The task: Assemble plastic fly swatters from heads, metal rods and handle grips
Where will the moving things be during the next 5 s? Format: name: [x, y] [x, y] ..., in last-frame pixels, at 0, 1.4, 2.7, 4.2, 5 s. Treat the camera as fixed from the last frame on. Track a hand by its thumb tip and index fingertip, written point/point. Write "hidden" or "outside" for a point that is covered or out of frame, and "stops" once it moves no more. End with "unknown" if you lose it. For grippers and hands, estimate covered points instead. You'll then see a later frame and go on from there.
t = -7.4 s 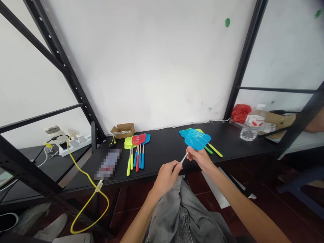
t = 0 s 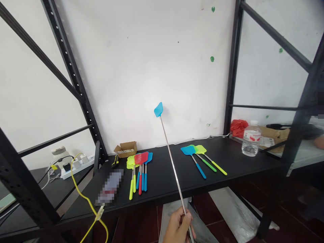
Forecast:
blue telescopic fly swatter: [171, 159] [169, 167] [152, 178] [170, 181] [167, 181]
left hand: [190, 212]/[192, 219] [144, 194]/[147, 191] [148, 172]/[148, 185] [165, 177]/[160, 192] [161, 176]/[157, 191]
right hand: [182, 227]/[191, 235] [203, 132]/[200, 133] [213, 154]/[210, 154] [231, 164]/[225, 161] [225, 165]/[221, 163]

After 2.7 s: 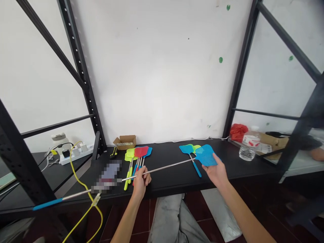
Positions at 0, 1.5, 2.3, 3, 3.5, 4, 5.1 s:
blue telescopic fly swatter: [149, 171] [166, 176] [163, 176] [159, 176] [145, 177] [167, 172] [168, 170]
left hand: [146, 166]/[145, 178] [162, 172]/[156, 185] [159, 171]/[153, 184] [157, 170]/[152, 183] [154, 169]/[151, 183] [148, 166]/[148, 180] [144, 163]/[144, 177]
right hand: [211, 155]/[208, 154] [227, 166]/[222, 162] [221, 166]/[218, 163] [211, 165]/[209, 161] [191, 169]/[188, 163] [211, 164]/[207, 161] [201, 165]/[198, 161]

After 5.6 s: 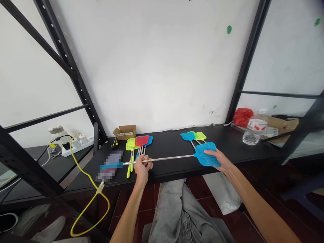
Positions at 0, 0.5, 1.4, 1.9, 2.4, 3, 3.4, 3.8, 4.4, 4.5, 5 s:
blue telescopic fly swatter: [170, 158] [164, 163] [179, 156] [178, 156] [173, 161] [190, 161] [189, 161] [176, 145] [180, 152] stops
left hand: [145, 155]/[143, 165] [159, 156]/[157, 168] [142, 153]/[142, 164] [143, 154]/[143, 164] [157, 154]/[156, 168] [167, 158]/[161, 167] [174, 166]/[168, 167] [163, 157]/[164, 159] [184, 176]/[185, 168] [185, 177]/[187, 169] [172, 169]/[171, 159]
right hand: [204, 151]/[200, 147] [191, 157]/[187, 153] [204, 150]/[201, 146] [204, 150]/[201, 146] [188, 157]/[184, 152] [205, 149]/[202, 148] [201, 152]/[198, 151] [209, 142]/[201, 141] [201, 148]/[195, 148] [197, 152]/[193, 151] [179, 176]/[175, 167]

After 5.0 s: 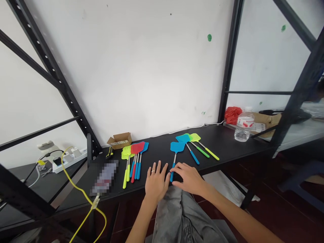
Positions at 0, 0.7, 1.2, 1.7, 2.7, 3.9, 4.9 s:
blue telescopic fly swatter: [175, 157] [173, 153] [174, 147] [189, 152] [177, 149] [181, 153] [178, 147]
left hand: [169, 175]/[168, 164] [168, 174]/[168, 164] [164, 172]/[165, 175] [163, 173]/[164, 178] stops
right hand: [175, 181]/[171, 172] [182, 165]/[180, 161] [200, 144]/[198, 144] [210, 139]/[209, 137] [189, 156]/[186, 155] [192, 157]/[186, 155] [183, 159]/[183, 161]

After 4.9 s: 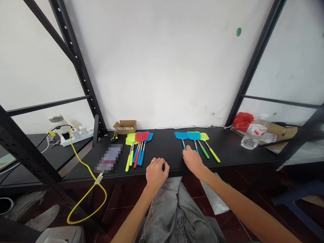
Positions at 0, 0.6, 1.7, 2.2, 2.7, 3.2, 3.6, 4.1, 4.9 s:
blue telescopic fly swatter: [144, 146] [144, 146] [144, 146] [144, 146] [148, 145] [150, 144] [173, 143] [167, 155] [161, 149]
left hand: [165, 163]/[165, 169] [165, 164]/[164, 170] [176, 138]/[177, 142] [150, 153]/[147, 152] [149, 156]/[152, 153] [144, 157]/[151, 149] [162, 153]/[165, 150] [170, 155]/[171, 159] [163, 151]/[165, 158]

